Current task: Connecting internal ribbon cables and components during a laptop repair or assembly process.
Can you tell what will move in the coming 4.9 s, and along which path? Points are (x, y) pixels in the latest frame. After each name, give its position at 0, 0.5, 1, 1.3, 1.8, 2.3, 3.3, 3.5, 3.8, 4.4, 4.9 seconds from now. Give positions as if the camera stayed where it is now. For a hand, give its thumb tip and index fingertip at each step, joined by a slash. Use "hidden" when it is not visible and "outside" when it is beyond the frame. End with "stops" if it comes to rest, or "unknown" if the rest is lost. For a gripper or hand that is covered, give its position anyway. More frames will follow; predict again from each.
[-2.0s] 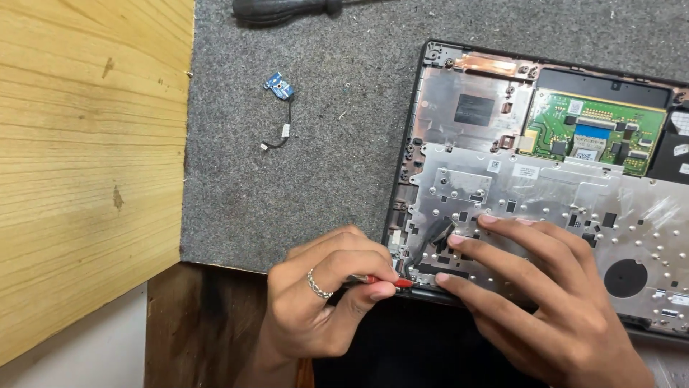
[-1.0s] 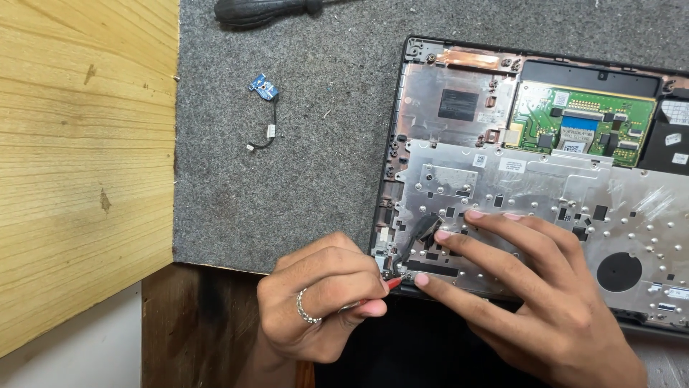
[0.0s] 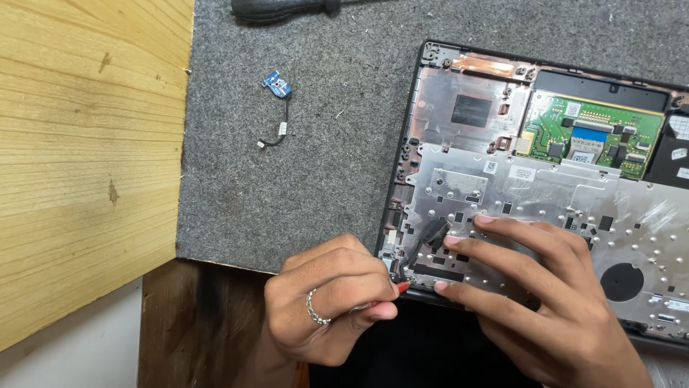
red precision screwdriver: (396, 290) (395, 328) (422, 334) (439, 338) (441, 321) (443, 304) (438, 312) (437, 313) (435, 316) (435, 329) (435, 339)
left hand: (393, 308)/(395, 296) (410, 317)/(425, 308) (422, 360)/(463, 338) (445, 341)/(441, 322) (470, 351)/(465, 333) (454, 315)/(466, 280) (451, 333)/(440, 323) (446, 348)/(458, 335) (441, 332)/(433, 296) (446, 347)/(456, 326) (447, 372)/(449, 324)
right hand: (478, 307)/(444, 285) (482, 313)/(449, 288) (451, 312)/(435, 301) (421, 312)/(441, 302) (443, 319)/(456, 316) (442, 290)/(443, 285) (432, 322)/(428, 285) (432, 323)/(411, 289) (435, 315)/(419, 278) (447, 310)/(439, 303) (438, 330)/(435, 294)

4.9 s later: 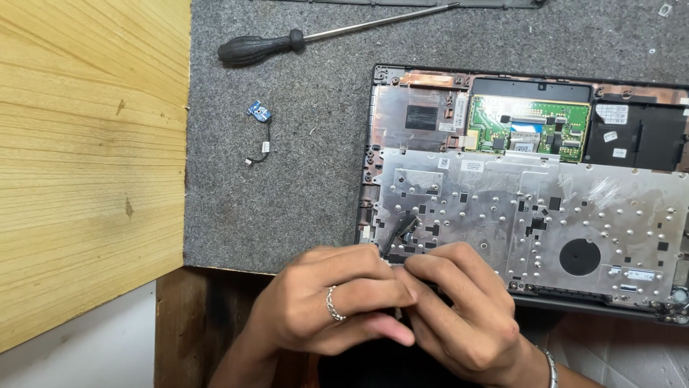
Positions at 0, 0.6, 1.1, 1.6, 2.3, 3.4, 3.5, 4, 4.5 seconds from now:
red precision screwdriver: (397, 310) (396, 301) (396, 293) (384, 258) (365, 199) (380, 121) (401, 116) (413, 222) (387, 141)
opened laptop chassis: (522, 183) (522, 183) (526, 184) (528, 181) (536, 183) (552, 187) (551, 190) (528, 177) (528, 177)
left hand: (409, 338)/(409, 297) (382, 312)/(400, 299) (399, 286)/(402, 278) (409, 300)/(398, 291) (353, 202)/(369, 199) (349, 89)/(371, 102) (379, 60)/(397, 80) (450, 207)/(421, 217) (412, 87)/(401, 128)
right hand: (401, 303)/(404, 277) (413, 294)/(406, 248) (476, 254)/(461, 220) (473, 253)/(458, 216) (464, 248)/(448, 214) (447, 159)/(428, 118) (448, 160)/(436, 118) (452, 153)/(438, 120) (419, 230)/(401, 202)

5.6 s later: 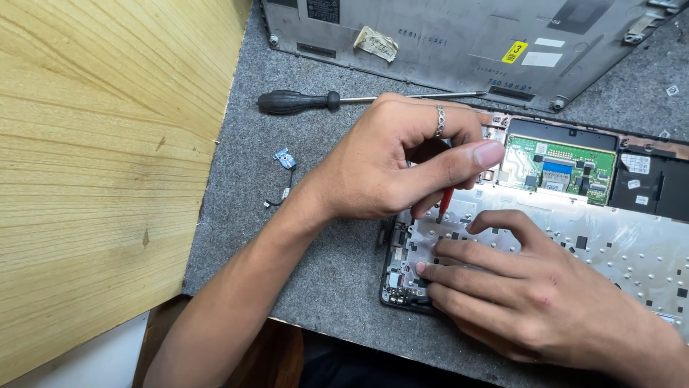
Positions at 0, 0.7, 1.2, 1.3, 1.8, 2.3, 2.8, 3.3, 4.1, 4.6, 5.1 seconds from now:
red precision screwdriver: (447, 196) (468, 178) outside outside outside outside outside (508, 127) (491, 173) (495, 176) (502, 188)
left hand: (498, 151)/(456, 185) (483, 137)/(453, 173) outside outside outside outside outside (504, 73)/(494, 113) (493, 131)/(493, 163) (501, 132)/(498, 167) (505, 139)/(503, 179)
right hand: (442, 309)/(433, 290) (587, 192)/(607, 146) (597, 205)/(603, 149) (580, 201)/(593, 149) (563, 200)/(568, 160) (573, 201)/(578, 159) (583, 199)/(591, 149) (564, 202)/(585, 153) (503, 231)/(505, 213) (486, 242)/(497, 205) (493, 243)/(502, 220)

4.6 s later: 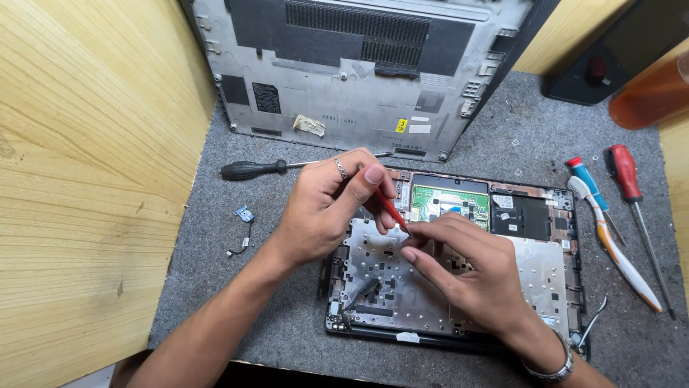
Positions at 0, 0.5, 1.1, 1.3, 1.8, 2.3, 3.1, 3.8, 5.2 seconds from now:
red precision screwdriver: (385, 202) (388, 208) (392, 211) (396, 216) (399, 218) (401, 228) (329, 252) (328, 276) hidden
left hand: (378, 172)/(390, 197) (379, 176)/(392, 203) (375, 183)/(394, 206) (381, 190)/(397, 213) (388, 192)/(400, 214) (399, 213)/(406, 223) (321, 237)/(332, 246) (329, 264)/(338, 266) (339, 281)/(352, 284)
right hand: (403, 257)/(405, 228) (409, 257)/(412, 239) (415, 251)/(417, 249) (415, 252)/(417, 249) (412, 253)/(418, 250) (403, 255)/(409, 244) (379, 300)/(358, 279) (376, 307)/(377, 300) (385, 306)/(381, 296)

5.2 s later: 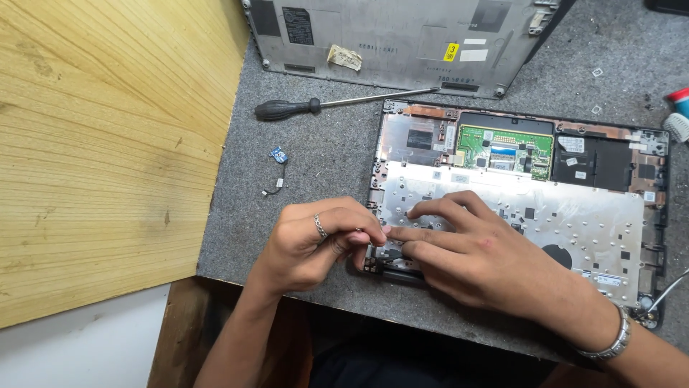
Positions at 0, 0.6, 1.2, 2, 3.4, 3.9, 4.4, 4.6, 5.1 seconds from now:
red precision screwdriver: hidden (363, 230) (496, 267) (640, 314) hidden outside (685, 338) (682, 336) outside
opened laptop chassis: (510, 203) (515, 210) (524, 213) stops
left hand: (367, 234)/(380, 237) (332, 213)/(347, 212) (459, 233)/(469, 238) (638, 309)/(647, 311) (644, 310)/outside (669, 330)/outside (685, 330)/outside (676, 332)/outside (679, 322)/outside
right hand: (416, 263)/(412, 253) (427, 272)/(407, 254) (541, 347)/(523, 300) (607, 323)/(607, 319) (656, 320)/(642, 297) (627, 321)/(641, 327) (626, 330)/(624, 317) (641, 323)/(642, 331) (633, 324)/(634, 328)

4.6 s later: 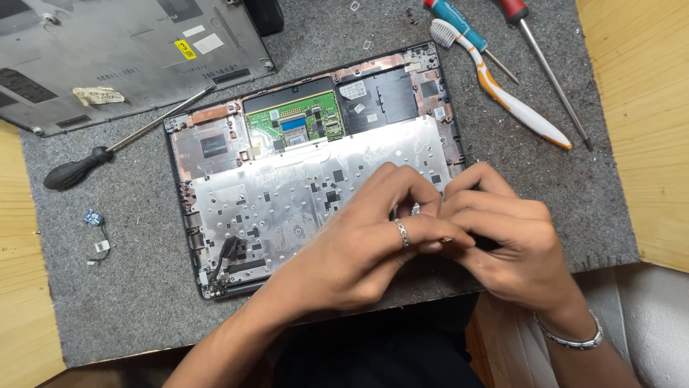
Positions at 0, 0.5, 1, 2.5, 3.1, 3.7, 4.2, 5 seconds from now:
red precision screwdriver: (444, 240) (453, 239) (408, 207) (220, 127) (184, 137) (243, 105) (258, 112) (277, 115)
opened laptop chassis: (315, 170) (315, 170) (315, 170) (321, 180) (327, 179) stops
left hand: (437, 239)/(468, 231) (435, 229)/(461, 228) (420, 212)/(422, 214) (191, 110)/(207, 115) (164, 126)/(184, 126) (239, 96)/(252, 101) (266, 117)/(273, 111) (283, 117)/(292, 110)
right hand: (430, 237)/(443, 242) (432, 239)/(441, 241) (477, 183)/(463, 179) (443, 189)/(460, 142) (417, 170)/(419, 153) (321, 155)/(311, 130) (328, 159)/(320, 131) (291, 140)/(300, 128)

